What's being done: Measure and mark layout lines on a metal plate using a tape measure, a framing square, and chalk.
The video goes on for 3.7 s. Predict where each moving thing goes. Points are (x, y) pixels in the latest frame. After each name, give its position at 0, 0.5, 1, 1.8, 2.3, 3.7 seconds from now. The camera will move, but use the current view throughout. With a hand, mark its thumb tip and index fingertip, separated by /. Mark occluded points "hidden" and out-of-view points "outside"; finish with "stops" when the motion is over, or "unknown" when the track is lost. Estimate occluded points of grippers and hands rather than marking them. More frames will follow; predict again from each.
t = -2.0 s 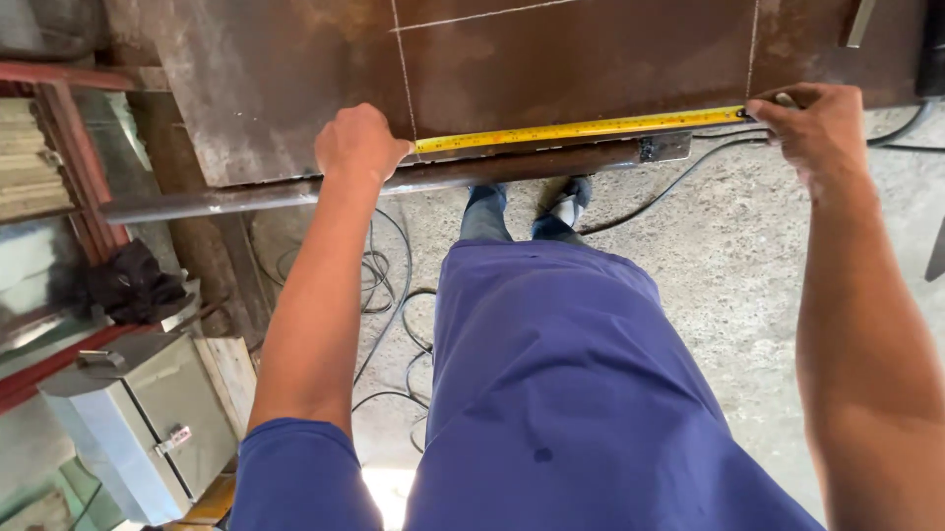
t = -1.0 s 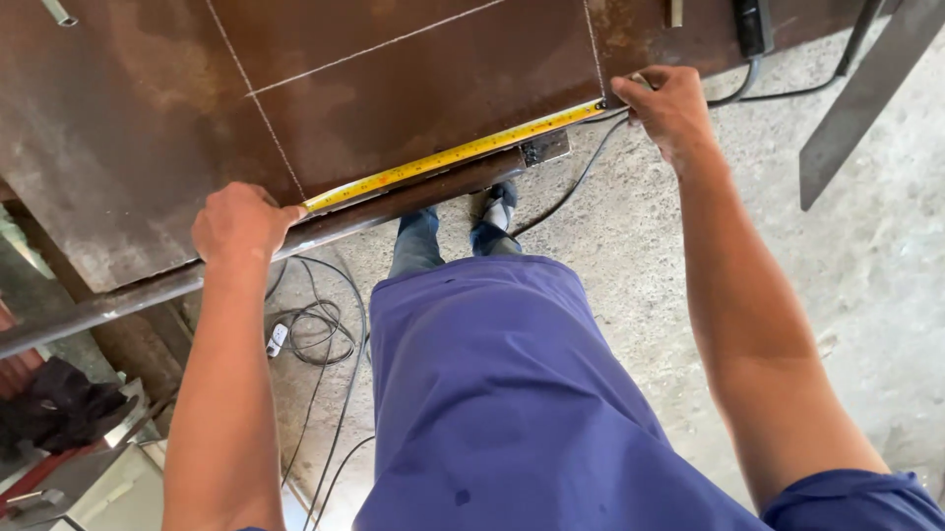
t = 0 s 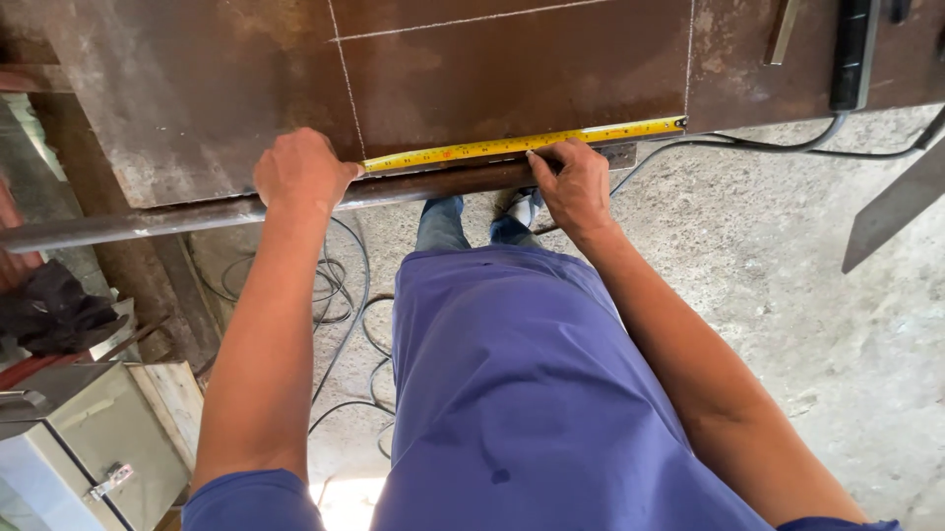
yellow tape measure with black case: (520, 145) (517, 144) (515, 145) (543, 94) (296, 130) (98, 65)
long thin square metal tube: (784, 30) (784, 30) (784, 30) (784, 30) (784, 30) outside
left hand: (351, 172)/(332, 169) (349, 173)/(327, 167) (344, 174)/(324, 165) (331, 209)/(328, 197) (280, 207)/(235, 170) (263, 143)/(248, 142)
right hand: (532, 159)/(536, 156) (527, 160)/(535, 157) (527, 161)/(534, 158) (675, 157)/(677, 150) (642, 138)/(641, 129) (745, 1)/(742, 13)

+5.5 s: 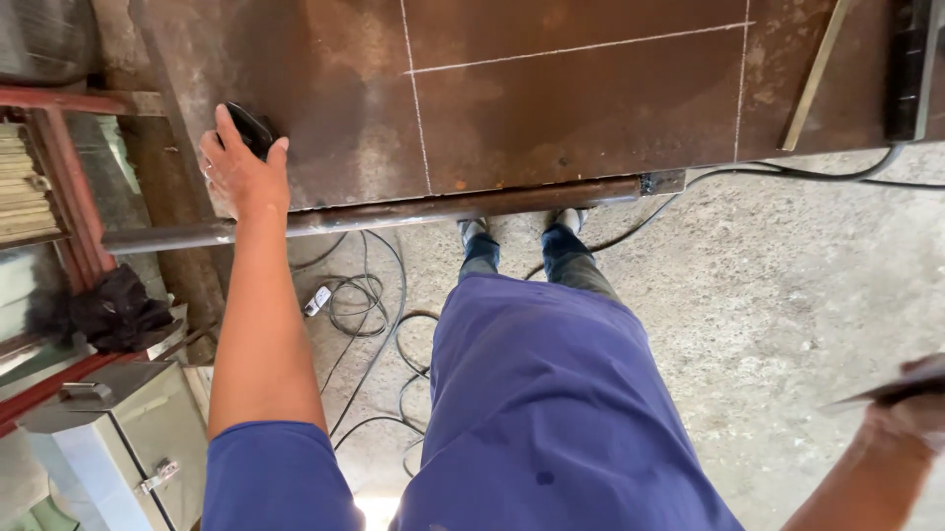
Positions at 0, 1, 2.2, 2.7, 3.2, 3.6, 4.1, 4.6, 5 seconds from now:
yellow tape measure with black case: (248, 130) (223, 134) stops
steel framing square: (898, 389) (496, 193) (514, 189) (515, 187) (516, 188) (516, 187) (516, 184) (513, 182) (505, 171)
small white chalk piece: hidden hidden hidden hidden hidden hidden hidden (467, 82) (420, 79)
left hand: (283, 148)/(221, 114) (444, 165)/(414, 148) (485, 156)/(432, 126) (483, 157)/(432, 126) (483, 157)/(433, 126) (484, 156)/(432, 125) (486, 160)/(434, 128) (508, 193)/(426, 131) (509, 190)/(431, 130)
right hand: outside/(919, 365) (655, 278)/(682, 306) (587, 204)/(595, 213) (586, 205)/(594, 215) (589, 206)/(597, 217) (587, 205)/(596, 216) (639, 192)/(646, 163) (471, 85)/(468, 78) (427, 74)/(427, 58)

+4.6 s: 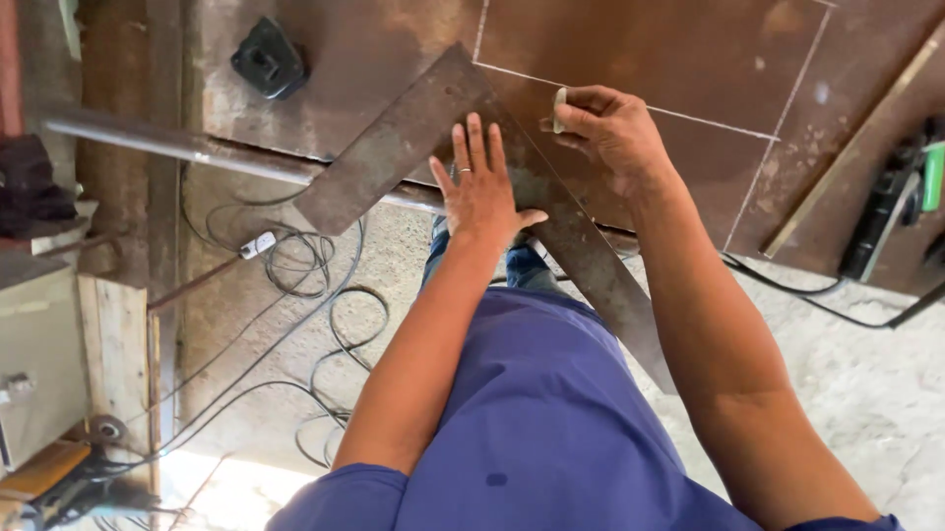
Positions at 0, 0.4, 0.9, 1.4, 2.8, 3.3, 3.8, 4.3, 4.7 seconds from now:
steel framing square: (549, 207) (544, 192) (544, 192) (551, 194) (576, 196) (571, 186) (567, 152) (569, 132) (577, 139)
small white chalk piece: (560, 103) (505, 74) (486, 55) hidden hidden hidden hidden hidden hidden
long thin square metal tube: (856, 140) (856, 140) (856, 140) (856, 140) (856, 140) (856, 140) (856, 140) (835, 164) (866, 172)
left hand: (543, 218)/(486, 126) (545, 215)/(491, 127) (545, 213)/(492, 126) (551, 216)/(496, 127) (570, 217)/(515, 129) (563, 189)/(561, 109) (556, 82)/(547, 52) (555, 64)/(534, 59) (549, 64)/(537, 69)
right hand: (564, 109)/(561, 99) (514, 72)/(521, 56) (495, 55)/(496, 40) (538, 108)/(530, 109) (682, 304)/(677, 305) (612, 362)/(607, 363) (596, 342)/(593, 340) (732, 224)/(750, 241) (782, 235)/(793, 252)

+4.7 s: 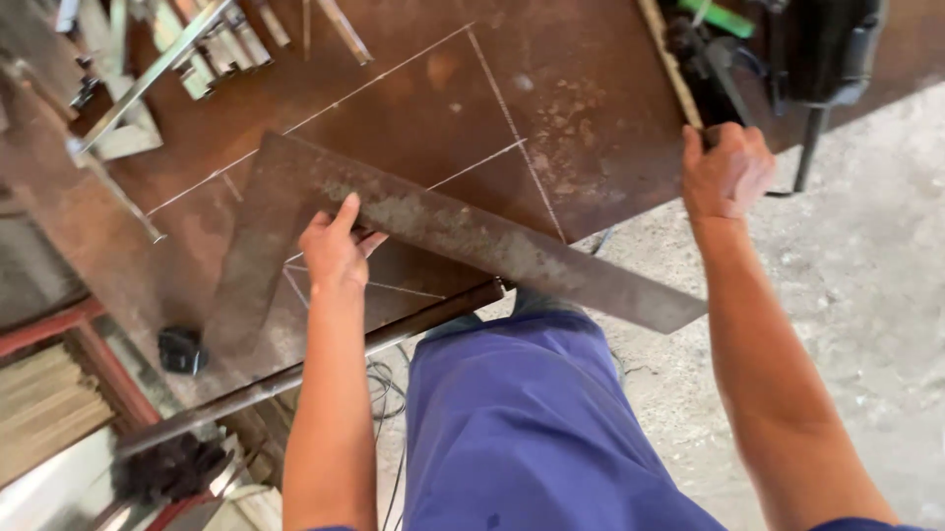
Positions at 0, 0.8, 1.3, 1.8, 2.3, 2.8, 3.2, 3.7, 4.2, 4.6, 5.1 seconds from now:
steel framing square: (421, 218) (448, 187) (458, 190) (469, 191) (464, 196) (463, 199) (465, 199) (454, 192) (443, 178) (430, 182) (454, 193)
long thin square metal tube: (667, 62) (628, 99) stops
left hand: (346, 199)/(347, 204) (371, 192)/(332, 172) (358, 200)/(329, 132) (362, 207)/(332, 143) (363, 209)/(333, 146) (363, 211)/(333, 149) (364, 211)/(335, 149) (363, 205)/(334, 141) (447, 191)/(351, 150) (451, 179)/(362, 145) (457, 183)/(361, 144)
right hand: (687, 133)/(711, 141) (619, 273)/(646, 214) (621, 268)/(647, 214) (628, 258)/(658, 199) (628, 260)/(658, 204) (634, 262)/(660, 207) (633, 260)/(663, 207) (646, 204)/(632, 180) (412, 119)/(403, 111) (352, 120)/(345, 114) (375, 129)/(370, 122)

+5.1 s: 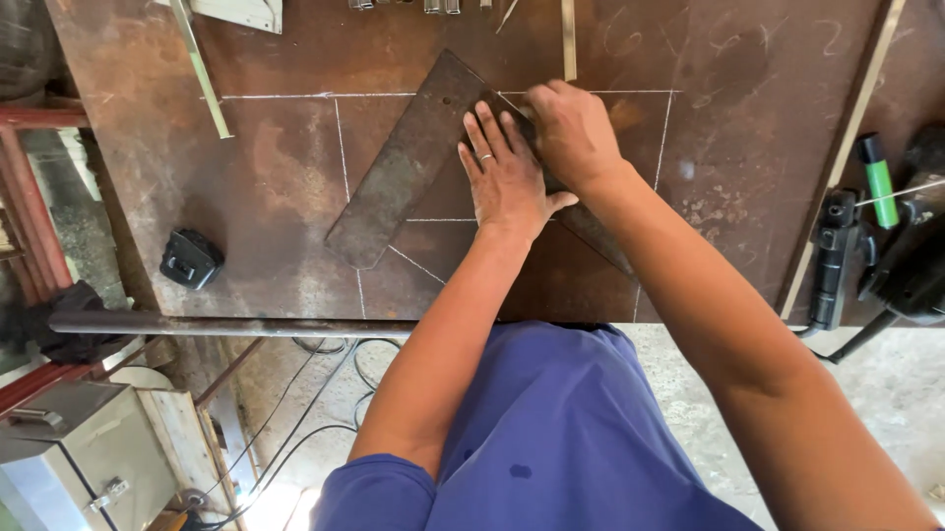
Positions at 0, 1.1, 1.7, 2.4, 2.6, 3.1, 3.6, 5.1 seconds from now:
steel framing square: (569, 209) (595, 223) (589, 206) (573, 239) (589, 269) (594, 301) (523, 242) (541, 223)
small white chalk piece: hidden (758, 314) (766, 323) hidden hidden hidden hidden (471, 329)
left hand: (571, 196)/(498, 113) (581, 213)/(536, 196) (417, 224)/(364, 210) (387, 258)/(319, 216) (413, 270)/(365, 215) (526, 194)/(528, 166) (595, 178)/(619, 139) (588, 175)/(611, 140)
right hand: (535, 115)/(534, 104) (769, 318)/(779, 322) (771, 322)/(774, 299) (680, 393)/(726, 350) (641, 450)/(688, 420) (521, 435)/(520, 434) (422, 355)/(413, 352) (473, 308)/(467, 308)

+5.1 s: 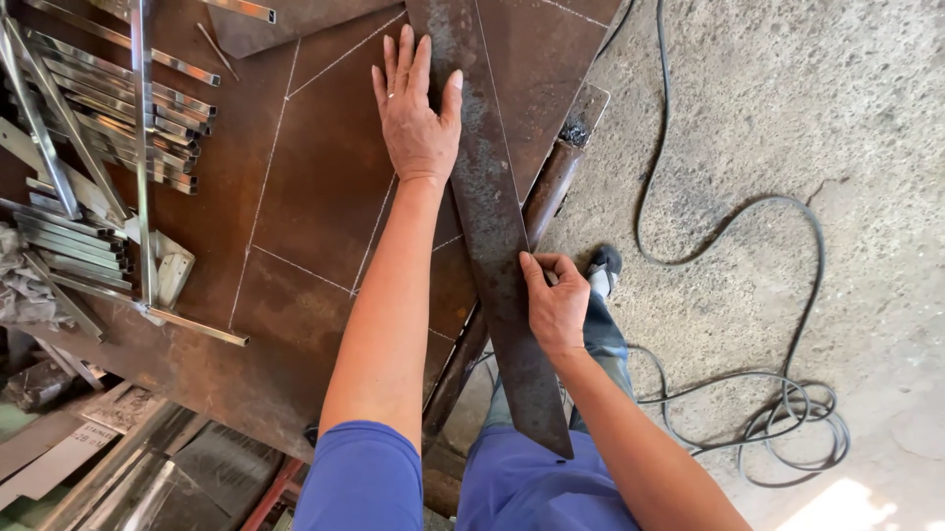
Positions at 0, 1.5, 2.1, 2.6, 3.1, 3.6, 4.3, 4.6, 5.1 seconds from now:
steel framing square: (475, 148) (481, 162) (483, 158) (474, 137) (468, 154) (483, 176) (491, 181) (436, 221) (371, 175)
small white chalk piece: (551, 276) (549, 276) (546, 274) outside outside hidden hidden hidden hidden
left hand: (456, 77)/(427, 40) (456, 73)/(436, 39) (459, 67)/(455, 39) (456, 74)/(457, 45) (466, 70)/(451, 45) (470, 74)/(455, 47) (409, 175)/(415, 163) (379, 268)/(393, 249) (362, 339)/(316, 357)
right hand: (526, 260)/(530, 266) (524, 258)/(529, 263) (523, 256)/(527, 259) outside outside (568, 266)/(560, 249) (668, 325)/(672, 332) (694, 292)/(714, 298) (678, 127)/(701, 47)

